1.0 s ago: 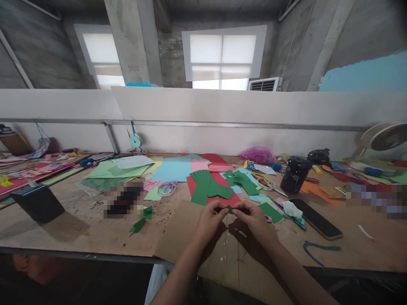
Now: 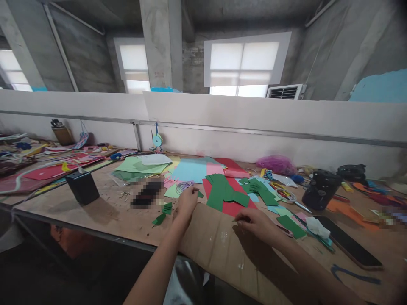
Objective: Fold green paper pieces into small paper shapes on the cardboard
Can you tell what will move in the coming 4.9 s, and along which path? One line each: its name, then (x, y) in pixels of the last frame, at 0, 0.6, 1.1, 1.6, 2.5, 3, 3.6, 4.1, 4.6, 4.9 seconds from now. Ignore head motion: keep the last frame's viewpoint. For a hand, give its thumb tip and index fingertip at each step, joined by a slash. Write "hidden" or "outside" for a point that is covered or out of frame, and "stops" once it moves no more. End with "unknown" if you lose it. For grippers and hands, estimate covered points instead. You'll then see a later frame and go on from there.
large notched green paper piece: (226, 195) (225, 193) (224, 195) (225, 196) (224, 197) (224, 199) (230, 200) (234, 203) (233, 201) (232, 199)
left hand: (195, 193)/(198, 191) (209, 211)/(210, 209) (215, 218)/(215, 218) (216, 220)/(216, 219) (206, 214)/(211, 209) unknown
right hand: (241, 222)/(236, 223) (216, 206)/(221, 195) (221, 209)/(217, 204) (220, 211)/(217, 205) (219, 209)/(215, 208) (229, 204)/(223, 201) (249, 221)/(245, 201) (252, 221)/(245, 214) (255, 216)/(255, 220) (256, 214)/(259, 221)

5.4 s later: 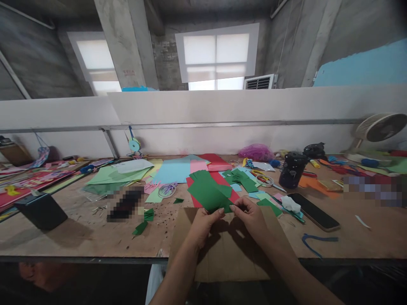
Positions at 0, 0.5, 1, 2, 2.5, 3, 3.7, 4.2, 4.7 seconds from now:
large notched green paper piece: (211, 197) (210, 195) (209, 196) (210, 196) (210, 196) (210, 197) (219, 197) (212, 194) (224, 201)
left hand: (224, 209)/(225, 204) (223, 207)/(223, 203) (221, 206)/(221, 200) (219, 204)/(218, 198) (218, 204)/(218, 198) (221, 205)/(222, 202) (226, 207)/(225, 204) (217, 202)/(216, 201) (224, 208)/(226, 211)
right hand: (232, 206)/(237, 211) (232, 206)/(235, 207) (231, 207)/(235, 214) (233, 205)/(234, 212) (232, 206)/(234, 212) (229, 210)/(232, 215) (229, 211)/(229, 214) (235, 204)/(237, 212) (232, 206)/(237, 212)

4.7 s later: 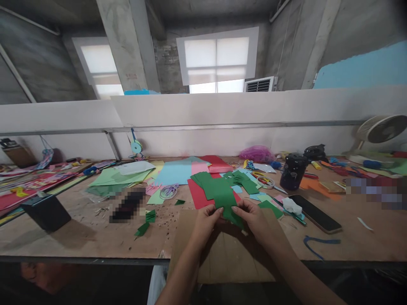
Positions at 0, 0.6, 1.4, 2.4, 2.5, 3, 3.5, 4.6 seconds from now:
large notched green paper piece: (225, 202) (226, 202) (226, 201) (215, 198) (218, 198) (229, 207) (234, 208) (238, 216)
left hand: (225, 209)/(227, 212) (224, 206)/(226, 214) (226, 210)/(225, 212) (212, 201)/(211, 203) (215, 202)/(214, 205) (225, 209)/(224, 215) (229, 213)/(226, 217) (221, 207)/(223, 220)
right hand: (234, 207)/(238, 213) (235, 205)/(236, 211) (235, 206)/(234, 210) (234, 207)/(236, 216) (236, 203)/(237, 213) (232, 210)/(228, 208) (230, 210)/(228, 208) (239, 211)/(235, 214)

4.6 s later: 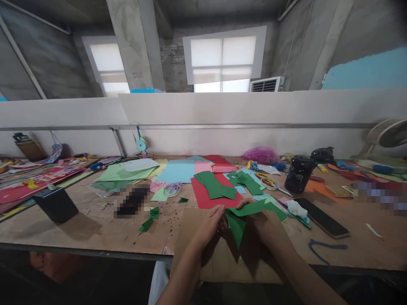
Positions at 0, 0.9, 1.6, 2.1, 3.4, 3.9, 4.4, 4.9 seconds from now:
large notched green paper piece: (242, 216) (231, 202) (238, 203) stops
left hand: (225, 206)/(227, 219) (219, 201)/(219, 209) (226, 205)/(224, 215) (225, 205)/(222, 215) (229, 207)/(233, 216) (234, 215)/(234, 211) (235, 216)/(235, 213) (229, 208)/(233, 212)
right hand: (244, 211)/(239, 215) (241, 205)/(236, 198) (236, 211)/(233, 205) (236, 209)/(234, 205) (236, 208)/(231, 207) (234, 207)/(230, 209) (236, 208)/(231, 207) (236, 208)/(233, 203)

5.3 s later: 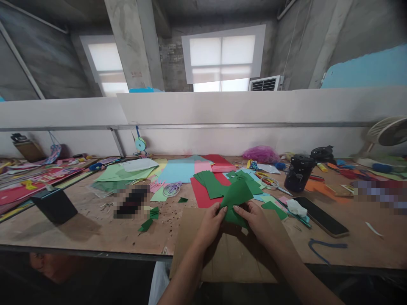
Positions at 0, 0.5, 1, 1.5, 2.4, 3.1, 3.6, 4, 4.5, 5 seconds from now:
large notched green paper piece: (237, 202) (239, 202) (241, 201) (240, 201) (240, 224) (234, 192) (236, 193) (235, 193) (236, 193) (228, 191)
left hand: (228, 208)/(231, 211) (228, 207)/(230, 215) (225, 203)/(226, 216) (229, 207)/(226, 217) (227, 216)/(222, 226) (224, 202)/(222, 212) (225, 205)/(225, 215) (226, 206)/(225, 214) (230, 209)/(228, 215) (224, 206)/(223, 214)
right hand: (235, 206)/(232, 203) (235, 206)/(235, 210) (239, 203)/(238, 208) (240, 203)/(238, 206) (237, 211)/(245, 219) (236, 203)/(238, 208) (234, 205)/(240, 212) (235, 205)/(241, 212) (233, 208)/(237, 214) (234, 212)/(238, 217)

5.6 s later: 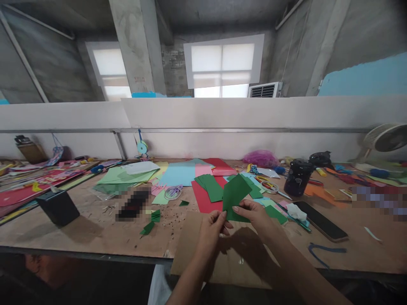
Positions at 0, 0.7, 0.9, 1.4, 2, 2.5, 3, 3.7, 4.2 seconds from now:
large notched green paper piece: (235, 197) (237, 204) (237, 205) (239, 204) (238, 204) (228, 205) (242, 202) (229, 209) (230, 210)
left hand: (227, 211)/(228, 222) (228, 219)/(226, 226) (227, 217)/(229, 222) (224, 215)/(224, 224) (229, 218)/(229, 222) (221, 216)/(225, 212) (224, 213)/(228, 213) (225, 217)/(224, 218) (224, 218)/(223, 217)
right hand: (233, 206)/(240, 212) (235, 211)/(241, 220) (234, 212)/(243, 222) (236, 211)/(241, 217) (235, 211)/(238, 218) (230, 214)/(231, 216) (237, 214)/(240, 222) (258, 206)/(258, 214) (265, 215)/(262, 214)

